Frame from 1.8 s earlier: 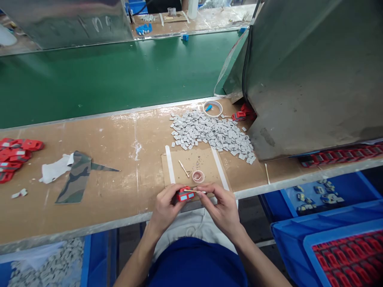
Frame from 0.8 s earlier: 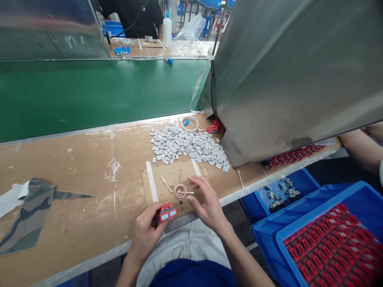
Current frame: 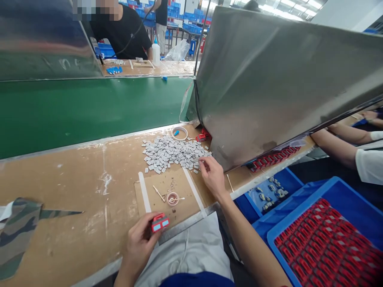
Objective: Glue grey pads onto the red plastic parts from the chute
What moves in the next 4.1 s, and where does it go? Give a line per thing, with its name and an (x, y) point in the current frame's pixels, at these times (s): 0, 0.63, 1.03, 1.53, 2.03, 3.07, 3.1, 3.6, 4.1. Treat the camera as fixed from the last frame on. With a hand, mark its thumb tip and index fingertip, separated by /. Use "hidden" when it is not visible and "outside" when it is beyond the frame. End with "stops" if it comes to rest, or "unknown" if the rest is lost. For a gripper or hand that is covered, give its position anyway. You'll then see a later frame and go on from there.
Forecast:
red plastic part: (159, 224) (162, 238) (162, 237) (162, 235) (162, 237) (166, 238) (166, 236) (180, 262) (217, 255)
small grey pad: (200, 159) (169, 226) (165, 228) (164, 226) (167, 231) (170, 235) (169, 235) (182, 261) (221, 255)
left hand: (161, 225)/(160, 218) (166, 242)/(163, 226) (164, 239)/(164, 225) (166, 239)/(165, 227) (168, 238)/(166, 229) (171, 243)/(173, 225) (172, 246)/(173, 223) (185, 269)/(191, 252) (209, 257)/(215, 255)
right hand: (200, 163)/(196, 162) (173, 224)/(169, 228) (167, 226)/(166, 230) (168, 225)/(165, 230) (171, 231)/(169, 239) (172, 232)/(172, 235) (173, 232)/(172, 235) (187, 257)/(196, 268) (223, 272)/(211, 240)

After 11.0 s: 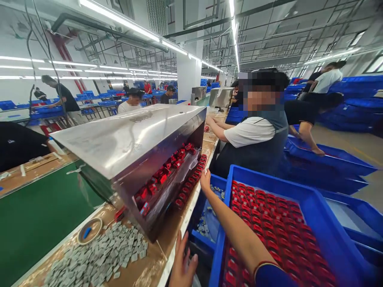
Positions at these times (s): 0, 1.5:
right hand: (202, 168)/(205, 166) (202, 158)/(204, 155)

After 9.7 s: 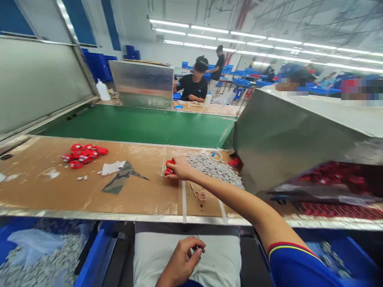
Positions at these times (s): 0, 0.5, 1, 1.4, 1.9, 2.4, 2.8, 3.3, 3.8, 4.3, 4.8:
wooden glue stick: (208, 194) (208, 194) (208, 194) (210, 192) (208, 190) (212, 193) (203, 199) (202, 199) (212, 194) (209, 194) (209, 194)
red plastic part: hidden (172, 173) (194, 203) (192, 205) stops
left hand: (201, 249)/(206, 250) (164, 197)/(165, 187) (199, 204)/(198, 202) (196, 207)/(195, 202) (194, 209)/(193, 201) (196, 208)/(195, 203) (197, 209)/(195, 204) (197, 209)/(196, 204) (196, 208)/(196, 204) (194, 208)/(193, 203) (196, 209)/(196, 198)
right hand: (167, 178)/(168, 169) (163, 176)/(173, 178) (218, 196)/(214, 203) (210, 192)/(208, 192) (212, 189)/(213, 192) (217, 191)/(218, 196) (206, 200)/(206, 201) (204, 199)/(204, 202) (214, 196)/(214, 196) (226, 187)/(223, 184) (228, 188)/(224, 186)

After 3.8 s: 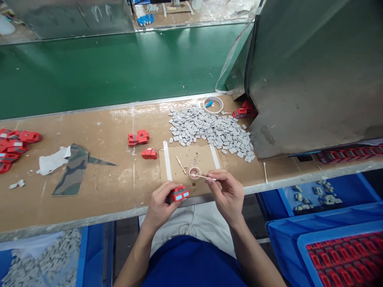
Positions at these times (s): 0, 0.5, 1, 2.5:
red plastic part: (180, 195) (177, 194) (178, 197) (181, 204)
small grey pad: hidden hidden (228, 150) (185, 198)
left hand: (184, 196)/(183, 190) (181, 196)/(180, 188) (182, 199)/(183, 183) (185, 209)/(185, 191)
right hand: (208, 179)/(208, 181) (226, 157)/(222, 153) (229, 154)/(222, 151) (185, 199)/(189, 206)

